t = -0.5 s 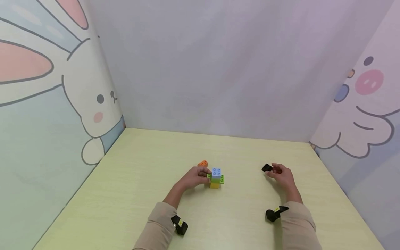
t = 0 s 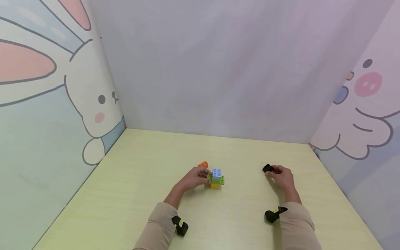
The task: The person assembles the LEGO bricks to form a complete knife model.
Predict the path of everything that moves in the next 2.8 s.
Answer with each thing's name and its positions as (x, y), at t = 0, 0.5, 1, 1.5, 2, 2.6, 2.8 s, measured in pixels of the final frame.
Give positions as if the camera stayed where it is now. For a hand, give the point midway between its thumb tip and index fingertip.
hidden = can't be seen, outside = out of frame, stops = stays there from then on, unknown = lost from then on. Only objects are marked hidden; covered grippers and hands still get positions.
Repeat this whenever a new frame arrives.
black LEGO brick: (267, 168) (270, 162) (265, 168) (260, 170) (248, 173) (232, 172) (229, 170)
right hand: (272, 172) (275, 165) (269, 171) (263, 174) (251, 177) (235, 175) (232, 173)

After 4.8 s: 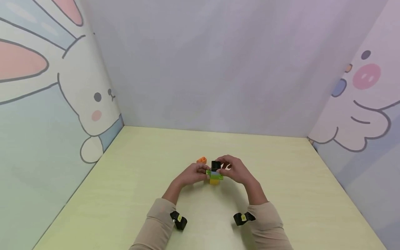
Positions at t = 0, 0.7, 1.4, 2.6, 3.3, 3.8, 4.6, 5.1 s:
left hand: (210, 176) (210, 176) (211, 176) (206, 170) (201, 167) (200, 164) (203, 160) (203, 163)
right hand: (217, 168) (218, 169) (220, 172) (220, 180) stops

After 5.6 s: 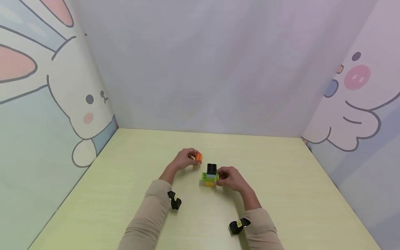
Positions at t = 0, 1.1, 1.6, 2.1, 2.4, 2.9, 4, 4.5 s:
orange LEGO brick: (199, 158) (201, 158) (203, 158) (208, 157) (212, 159) (213, 162) stops
left hand: (200, 161) (201, 161) (204, 160) (210, 158) (213, 160) (216, 163) (215, 166) (214, 168)

